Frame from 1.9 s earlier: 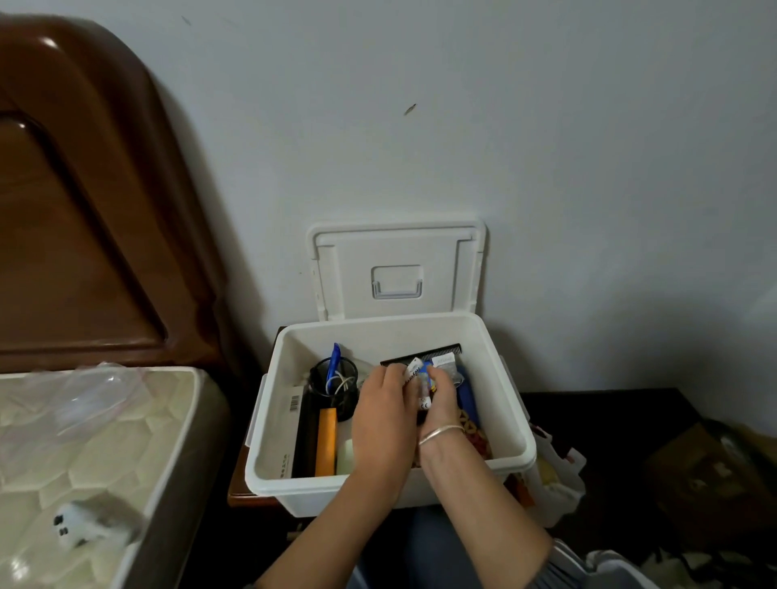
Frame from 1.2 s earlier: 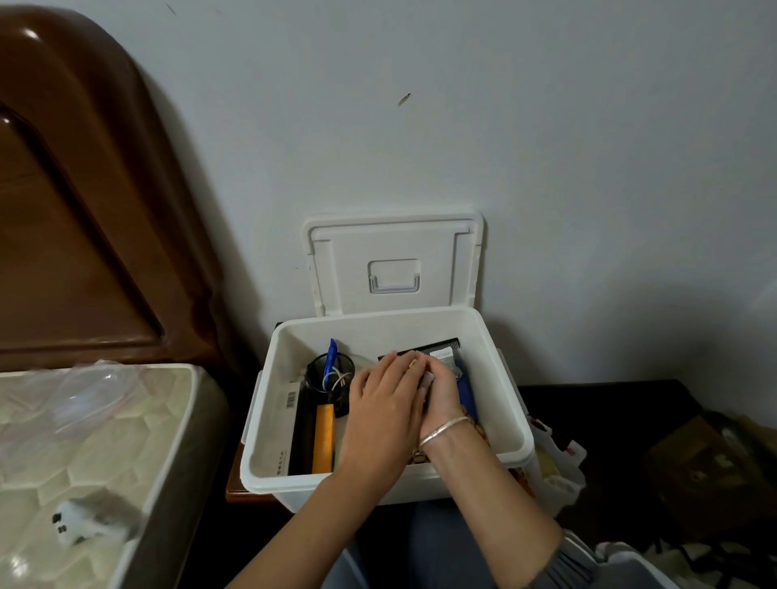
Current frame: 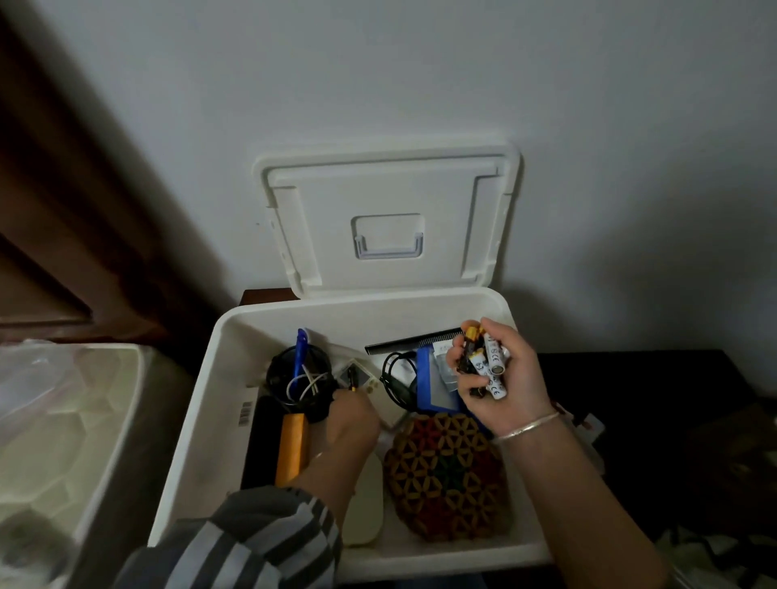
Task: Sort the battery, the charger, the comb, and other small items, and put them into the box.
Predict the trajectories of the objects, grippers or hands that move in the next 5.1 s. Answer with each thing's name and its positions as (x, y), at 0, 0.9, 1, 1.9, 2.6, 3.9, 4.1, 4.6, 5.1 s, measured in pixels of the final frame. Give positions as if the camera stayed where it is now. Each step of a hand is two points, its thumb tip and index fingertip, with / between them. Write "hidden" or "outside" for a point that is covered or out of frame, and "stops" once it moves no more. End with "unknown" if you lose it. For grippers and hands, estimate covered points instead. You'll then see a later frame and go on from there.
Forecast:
bunch of batteries: (483, 362) (495, 357) (495, 356) (490, 357) (501, 361) (487, 364) (489, 364) stops
white remote control: (374, 395) (374, 395) (374, 395) (374, 395) (374, 395) (352, 381) stops
dark green tube: (398, 391) (398, 391) (398, 391) (398, 391) (398, 391) (398, 391) (398, 391) (395, 402) (390, 406)
left hand: (354, 396)/(350, 401) (460, 399)/(452, 400) (436, 394)/(423, 396) (337, 415)/(345, 392) (477, 389)/(473, 391) (355, 410)/(344, 368) (356, 410)/(348, 376) (364, 398)/(373, 383) (379, 415)/(366, 418)
right hand: (474, 321)/(461, 328) (492, 321)/(481, 322) (490, 320)/(479, 320) (485, 321)/(473, 321) (498, 322)/(486, 324) (480, 328)/(469, 330) (481, 327)/(470, 331) (481, 327)/(470, 330) (489, 324)/(480, 328)

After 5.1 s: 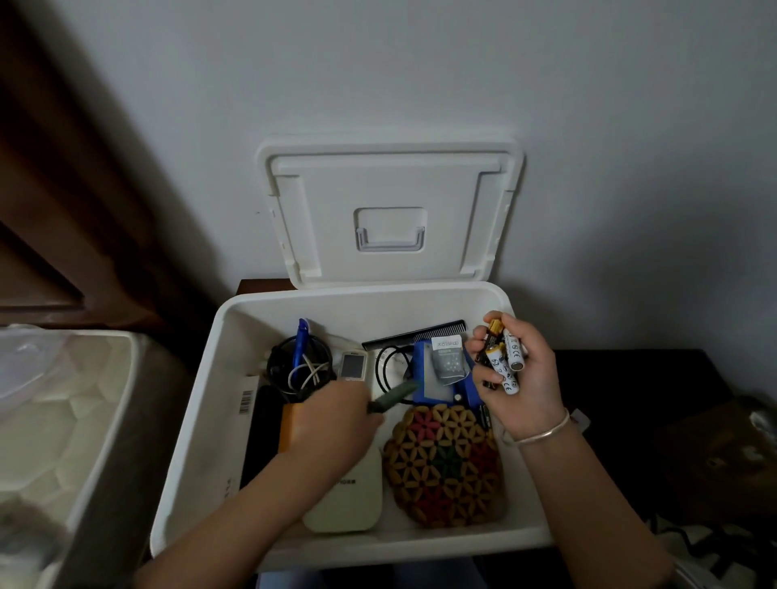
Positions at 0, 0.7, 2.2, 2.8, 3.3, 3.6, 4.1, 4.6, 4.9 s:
bunch of batteries: (499, 355) (502, 354) (488, 362) (474, 373) (469, 372) (470, 372) (474, 370) (494, 363) (509, 358)
dark green tube: (393, 396) (490, 441) stops
white plug charger: (396, 368) hidden hidden (325, 433) (333, 444) (337, 450) (345, 461) (339, 459) (336, 457)
left hand: (382, 406)/(368, 408) (384, 354)/(379, 359) (350, 396)/(350, 367) (329, 437)/(313, 413) (359, 416)/(352, 400) (367, 416)/(355, 395) (357, 473)/(343, 431) (410, 369)/(401, 359) (437, 361)/(413, 346)
right hand: (494, 318)/(486, 321) (498, 317)/(487, 318) (478, 326)/(467, 330) (458, 336)/(450, 343) (455, 335)/(446, 344) (455, 334)/(446, 342) (462, 331)/(453, 339) (489, 325)/(475, 329) (509, 322)/(495, 323)

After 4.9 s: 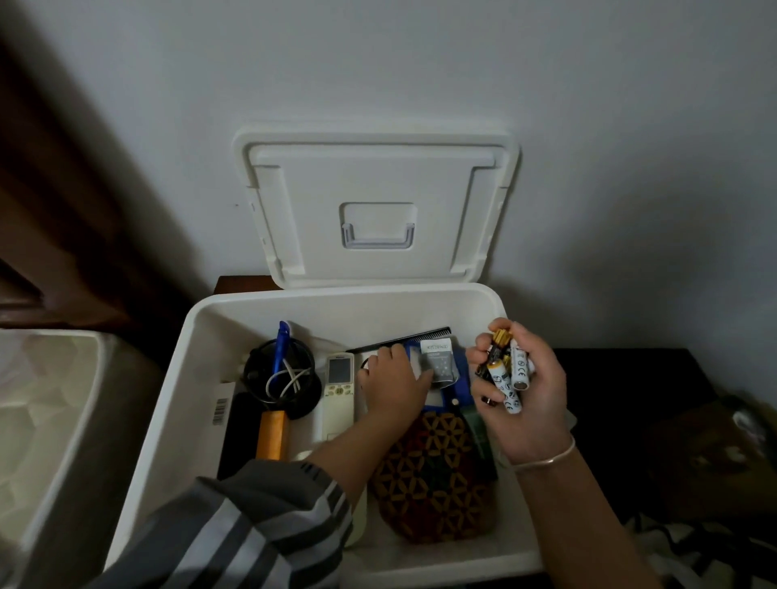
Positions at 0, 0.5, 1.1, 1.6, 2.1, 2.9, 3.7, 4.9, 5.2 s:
bunch of batteries: (504, 368) (533, 366) (527, 365) (524, 364) (524, 364) (493, 372) hidden (454, 376) (454, 376)
long blue stapler: (461, 379) (461, 379) (461, 364) (466, 361) (468, 358) (320, 386) (252, 462) (286, 473) (341, 439)
blue box with white label: (429, 378) (429, 378) (429, 378) (429, 378) (429, 378) (429, 378) (429, 378) (410, 356) (418, 369)
coiled black cable: (380, 382) (380, 382) (380, 382) (380, 382) (380, 382) (380, 382) (380, 382) (381, 373) (411, 362)
left hand: (427, 364)/(401, 349) (463, 390)/(441, 397) (462, 388)/(446, 387) (460, 381)/(443, 378) (470, 381)/(459, 374) (324, 359)/(336, 351) (300, 411)/(309, 396) (318, 429)/(314, 406) (359, 404)/(354, 392)
right hand: (504, 328)/(489, 329) (543, 329)/(523, 326) (536, 327)/(518, 324) (532, 325)/(515, 325) (530, 325)/(513, 325) (489, 327)/(475, 334) (439, 371)/(441, 370) (380, 387)/(392, 386) (414, 375)/(422, 367)

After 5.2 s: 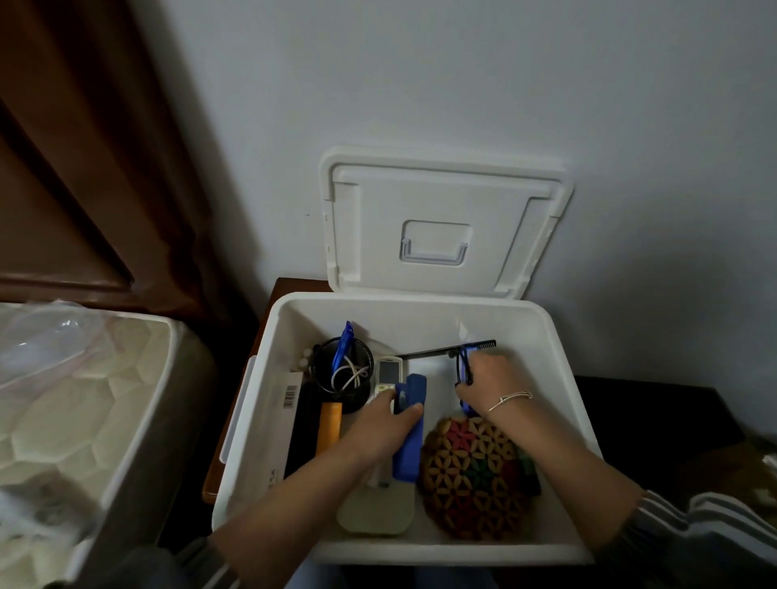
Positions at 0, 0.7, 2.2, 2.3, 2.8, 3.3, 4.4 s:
long blue stapler: (410, 427) (430, 378) (410, 381) (410, 381) (405, 394) stops
coiled black cable: (460, 369) (463, 366) (452, 372) (441, 382) hidden hidden (432, 387)
black comb: (447, 350) (447, 350) (447, 350) (447, 350) (447, 350) (449, 355) (476, 290)
left hand: (418, 402)/(410, 391) (434, 386)/(419, 378) (414, 381)/(398, 379) (411, 377)/(395, 375) (460, 363)/(463, 343) (487, 348)/(522, 321) (479, 291)/(476, 289)
right hand: (462, 382)/(469, 375) (464, 379)/(473, 370) (451, 390)/(446, 350) (448, 394)/(443, 353) (548, 340)/(573, 305) (545, 334)/(542, 310) (546, 337)/(542, 317)

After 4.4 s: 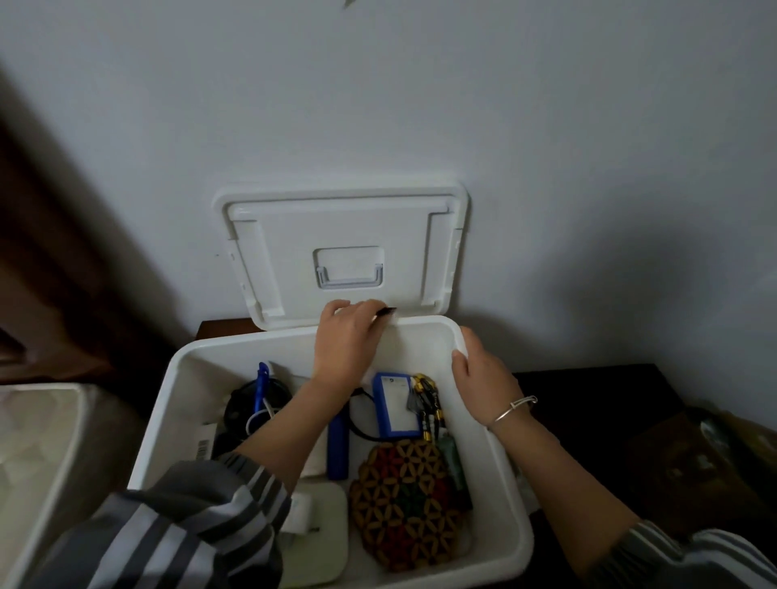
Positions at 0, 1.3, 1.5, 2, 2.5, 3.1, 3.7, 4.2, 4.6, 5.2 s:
blue box with white label: (397, 406) (397, 406) (397, 406) (397, 406) (397, 406) (397, 406) (397, 406) (398, 403) (387, 393) (282, 427)
coiled black cable: (362, 415) (362, 415) (362, 415) (362, 415) (362, 415) (362, 415) (356, 408) (351, 402) (320, 393) hidden
black comb: (384, 312) (338, 528) (346, 521) (348, 569) (365, 576) hidden hidden (364, 576) stops
left hand: (386, 313)/(383, 311) (272, 553)/(284, 547) (283, 533)/(296, 524) (300, 568)/(314, 569) (304, 571)/(333, 577) (305, 510)/(313, 475) (390, 395)/(372, 382) (398, 405)/(384, 404) (383, 391)/(368, 388) (281, 422)/(288, 417)
right hand: (457, 349)/(454, 329) (385, 540)/(375, 526) (447, 465)/(447, 422) (468, 421)/(482, 376) (465, 423)/(480, 377) (469, 428)/(476, 374) (473, 427)/(479, 371) (475, 429)/(482, 371) (472, 427)/(481, 370) (468, 430)/(478, 379)

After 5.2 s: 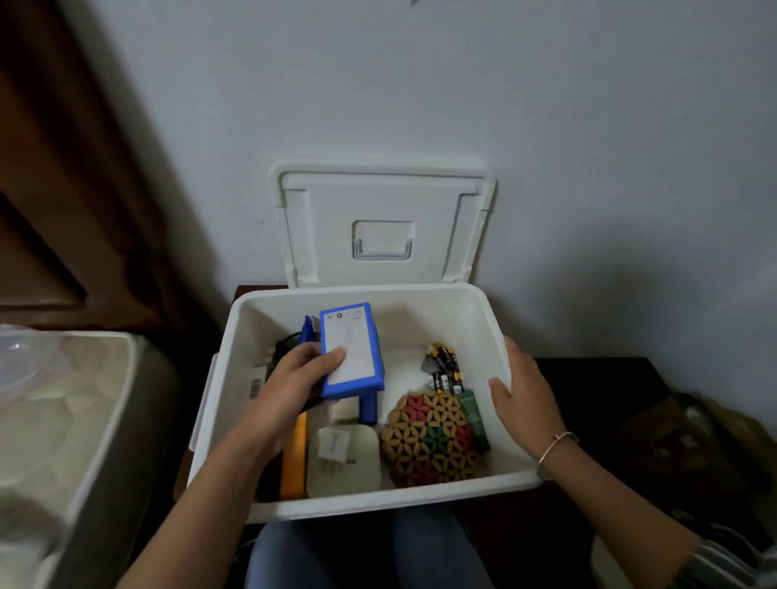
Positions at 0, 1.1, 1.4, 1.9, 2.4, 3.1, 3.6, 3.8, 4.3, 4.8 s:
bunch of batteries: (444, 368) (426, 355) (420, 364) (420, 371) (414, 368) (390, 357) stops
blue box with white label: (351, 350) (309, 340) (309, 341) (310, 342) (309, 341) stops
small pale blue sachet: hidden hidden hidden (381, 398) (381, 398) (381, 398) (381, 398) (378, 398) (367, 389) (391, 367)
left hand: (345, 351)/(345, 351) (297, 351)/(302, 338) (297, 351)/(302, 338) (300, 350)/(305, 340) (298, 351)/(304, 341) (297, 350)/(303, 340) stops
right hand: (493, 376)/(502, 335) (416, 379)/(432, 345) (416, 372)/(421, 359) (443, 369)/(444, 358) (430, 380)/(438, 371) (417, 373)/(426, 370) (384, 407)/(407, 385) (388, 410)/(413, 386) (392, 384)/(394, 375) (415, 358)/(415, 359)

